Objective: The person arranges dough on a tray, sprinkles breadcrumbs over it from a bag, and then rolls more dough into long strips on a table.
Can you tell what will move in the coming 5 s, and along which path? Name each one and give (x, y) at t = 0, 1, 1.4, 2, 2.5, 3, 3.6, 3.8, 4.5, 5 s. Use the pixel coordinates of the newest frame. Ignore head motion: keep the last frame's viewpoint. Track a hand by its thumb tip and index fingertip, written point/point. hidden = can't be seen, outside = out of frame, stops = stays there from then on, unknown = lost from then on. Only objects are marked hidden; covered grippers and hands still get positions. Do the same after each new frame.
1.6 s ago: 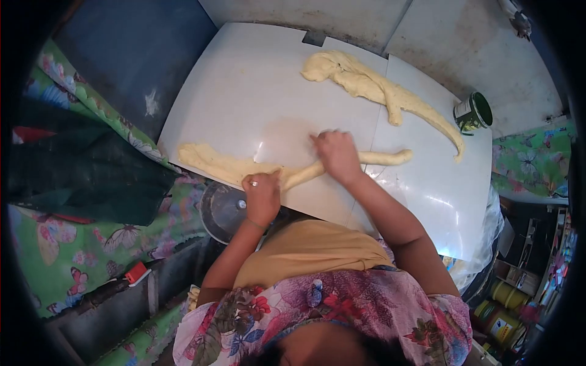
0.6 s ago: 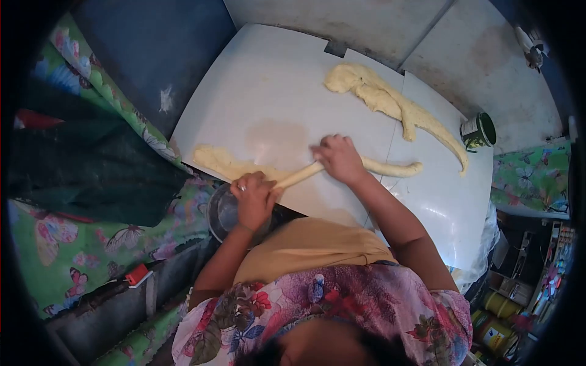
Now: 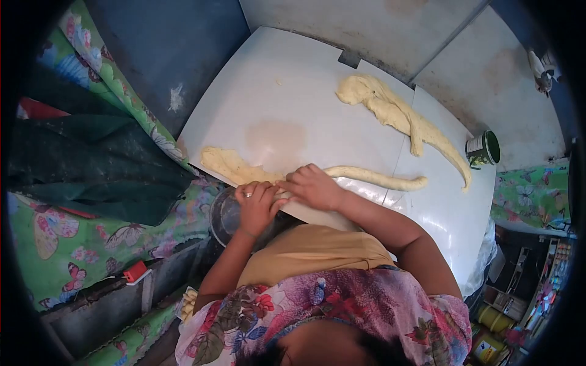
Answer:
long yellow dough rope: (309, 178) (291, 168) (299, 167) (293, 162) (291, 163) (293, 159) (287, 155) (289, 152) stops
left hand: (280, 199)/(277, 188) (256, 186)/(252, 175) (258, 184)/(254, 174) (258, 183)/(254, 174) (251, 187)/(246, 180) (243, 188)/(239, 176) (226, 172)/(223, 167) (220, 163)/(215, 159) (219, 168)/(213, 165) (214, 171)/(207, 156)
right hand: (291, 197)/(281, 183) (295, 183)/(287, 158) (367, 168)/(375, 146) (298, 170)/(291, 142) (276, 181)/(265, 165) (263, 176)/(253, 161) (247, 171)/(235, 154) (241, 163)/(229, 149) (237, 169)/(229, 157) (226, 166)/(214, 155)

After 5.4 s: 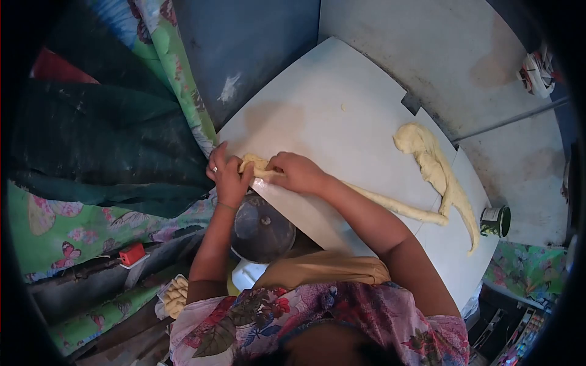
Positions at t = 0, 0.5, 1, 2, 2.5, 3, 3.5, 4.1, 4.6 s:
long yellow dough rope: (346, 187) (276, 174) (272, 175) (342, 184) (326, 148) (358, 171) (366, 211) (443, 275) (429, 267)
left hand: (250, 165)/(240, 163) (252, 174)/(248, 169) (256, 182)/(250, 166) (237, 146)/(233, 142) (276, 124)/(265, 109) (292, 164)/(288, 140) (296, 172)/(289, 143) (356, 219)/(353, 203) (415, 260)/(427, 242)
right hand: (271, 179)/(269, 167) (235, 129)/(238, 104) (240, 139)/(245, 111) (284, 157)/(273, 147) (317, 129)/(330, 108) (362, 161)/(376, 138) (403, 222)/(416, 193) (492, 307)/(494, 297) (435, 270)/(451, 255)

